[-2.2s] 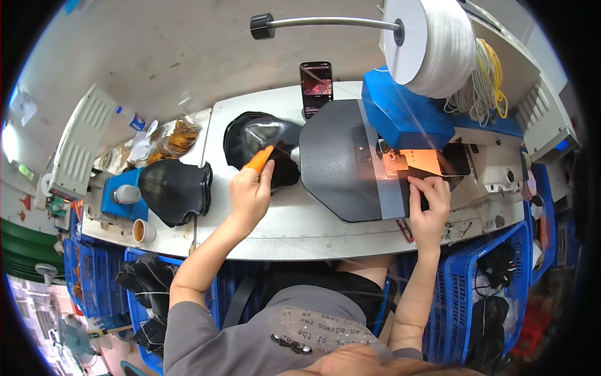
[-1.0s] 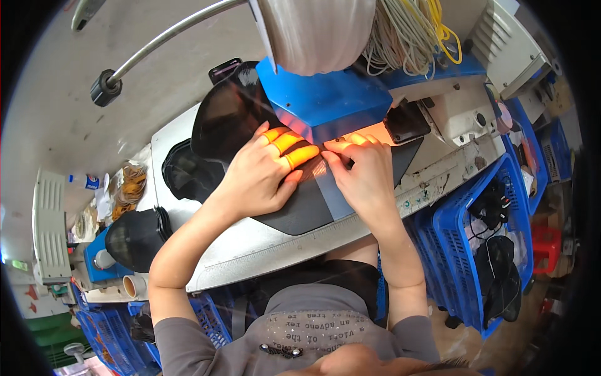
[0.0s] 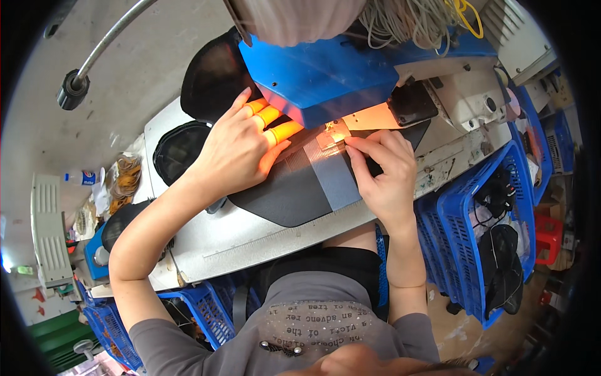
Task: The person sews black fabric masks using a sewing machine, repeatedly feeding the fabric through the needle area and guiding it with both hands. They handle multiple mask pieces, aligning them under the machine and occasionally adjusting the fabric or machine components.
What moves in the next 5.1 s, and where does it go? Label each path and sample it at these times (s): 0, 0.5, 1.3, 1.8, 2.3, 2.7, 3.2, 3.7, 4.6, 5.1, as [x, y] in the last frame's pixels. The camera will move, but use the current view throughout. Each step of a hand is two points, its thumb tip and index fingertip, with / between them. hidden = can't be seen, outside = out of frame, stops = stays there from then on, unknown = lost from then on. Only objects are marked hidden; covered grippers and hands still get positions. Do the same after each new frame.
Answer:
black fabric piece: [230, 94] [227, 130] [224, 133] [215, 138] [232, 153] [222, 152] [175, 174] [121, 201] [186, 225] [261, 239]
left hand: [283, 143]/[294, 126] [290, 155]/[295, 127] [278, 159]/[293, 133] [273, 146]/[281, 122] [292, 144]/[287, 130] [278, 162]/[274, 134] [202, 222]/[207, 191] [112, 209]/[108, 204] [178, 245]/[170, 238] [270, 240]/[270, 232]
right hand: [350, 149]/[351, 143] [350, 149]/[350, 143] [349, 148]/[349, 143] [349, 149]/[348, 144] [348, 150]/[348, 145] [349, 149]/[349, 144] [354, 145]/[356, 141] [359, 139]/[360, 134] [301, 224]/[298, 210] [288, 230]/[285, 225]

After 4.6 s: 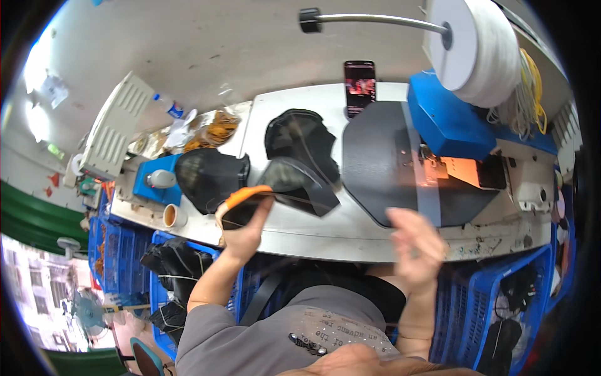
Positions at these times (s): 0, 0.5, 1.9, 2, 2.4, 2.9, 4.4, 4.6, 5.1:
black fabric piece: [277, 190] [333, 235] [337, 244] [338, 244] [338, 242] [334, 239] [216, 168] stops
black fabric piece: [300, 143] [300, 143] [300, 143] [300, 143] [300, 143] [300, 143] [324, 141] [339, 167] [358, 157]
left hand: [268, 200]/[264, 191] [344, 238]/[346, 232] [352, 242]/[350, 244] [352, 242]/[350, 246] [352, 241]/[350, 246] [340, 240]/[341, 239] [350, 170]/[347, 166] [399, 214]/[401, 206] [400, 204]/[412, 182]
right hand: [390, 228]/[393, 216] [366, 235]/[362, 231] [371, 233]/[368, 235] [371, 233]/[368, 234] [370, 234]/[368, 234] [367, 237]/[364, 237] [419, 228]/[417, 227] [409, 200]/[412, 202] [423, 184]/[429, 179]

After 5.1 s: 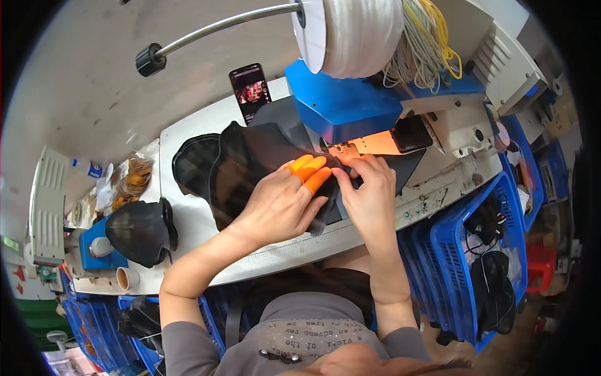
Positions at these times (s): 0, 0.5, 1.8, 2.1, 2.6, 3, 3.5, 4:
black fabric piece: [258, 169] [257, 140] [262, 173] [268, 166] [251, 156] [244, 162] [265, 184] [254, 190]
left hand: [318, 199]/[324, 174] [311, 172]/[319, 155] [305, 180]/[310, 158] [303, 191]/[315, 160] [294, 172]/[302, 143] [293, 163]/[296, 139] [317, 179]/[302, 163] [299, 187]/[288, 160]
right hand: [337, 171]/[342, 163] [336, 157]/[338, 150] [355, 184]/[356, 178] stops

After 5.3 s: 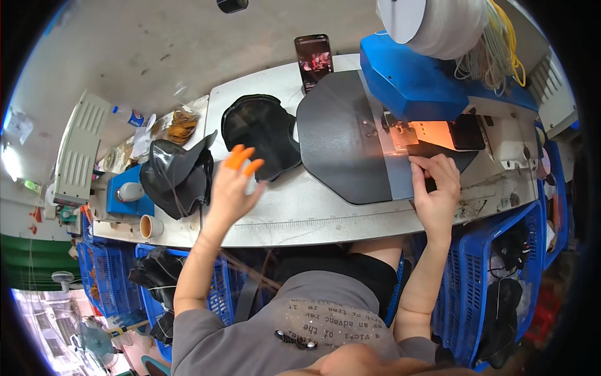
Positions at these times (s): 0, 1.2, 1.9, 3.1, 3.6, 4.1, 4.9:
black fabric piece: [260, 134] [313, 131] [317, 101] [316, 133] [328, 134] [313, 128] [303, 126]
left hand: [257, 182]/[257, 159] [367, 180]/[379, 155] [361, 149]/[374, 132] [367, 142]/[371, 119] [356, 170]/[374, 141] [355, 157]/[366, 131] [359, 134]/[352, 116]
right hand: [415, 167]/[414, 161] [394, 163]/[399, 150] [402, 150]/[403, 138] [392, 179]/[389, 169] [401, 181]/[396, 172] [398, 175]/[395, 166] [401, 175]/[399, 168]

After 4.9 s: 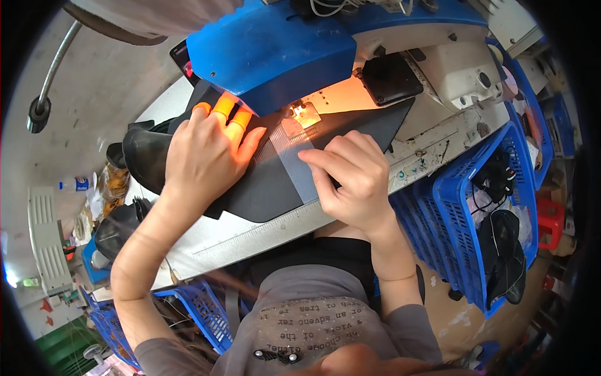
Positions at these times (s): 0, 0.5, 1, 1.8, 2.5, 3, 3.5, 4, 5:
black fabric piece: [193, 150] [210, 168] [219, 187] [261, 204] [281, 220] [273, 224] [277, 220] [281, 222] [283, 228]
left hand: [253, 132]/[239, 116] [267, 135]/[242, 125] [281, 207]/[251, 165] [255, 268]/[263, 247] [252, 245]/[262, 233] [241, 242]/[250, 227] [264, 226]/[262, 219] [263, 228]/[260, 221] [257, 257]/[262, 238]
right hand: [316, 162]/[307, 158] [318, 161]/[309, 157] [319, 158]/[310, 154] [297, 251]/[303, 243] [292, 222]/[286, 220] [274, 216]/[277, 225] [277, 220]/[277, 225] [274, 223]/[272, 224] [283, 227]/[278, 217]

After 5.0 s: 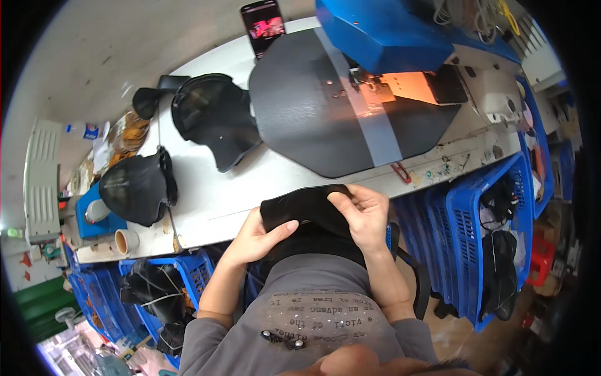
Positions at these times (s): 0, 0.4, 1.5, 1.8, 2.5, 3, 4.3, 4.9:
black fabric piece: [151, 97] [151, 97] [156, 96] [145, 88] [142, 181] [134, 182] stops
black fabric piece: [306, 209] [316, 208] [152, 182] [152, 182] hidden hidden hidden hidden
black fabric piece: [215, 118] [215, 118] [215, 118] [215, 118] [215, 118] [213, 117] [273, 68] [278, 38]
left hand: [296, 224]/[303, 206] [301, 214]/[308, 206] [161, 99]/[162, 80] [144, 89]/[149, 84] [150, 149]/[156, 140] [253, 153]/[245, 136] [328, 130]/[343, 105] [320, 109]/[339, 88]
right hand: [330, 196]/[325, 186] [332, 194]/[331, 191] [384, 152]/[382, 146] [384, 150]/[383, 145] [383, 144]/[381, 140] [382, 146]/[381, 143] [365, 111]/[369, 101] [366, 99]/[367, 96]

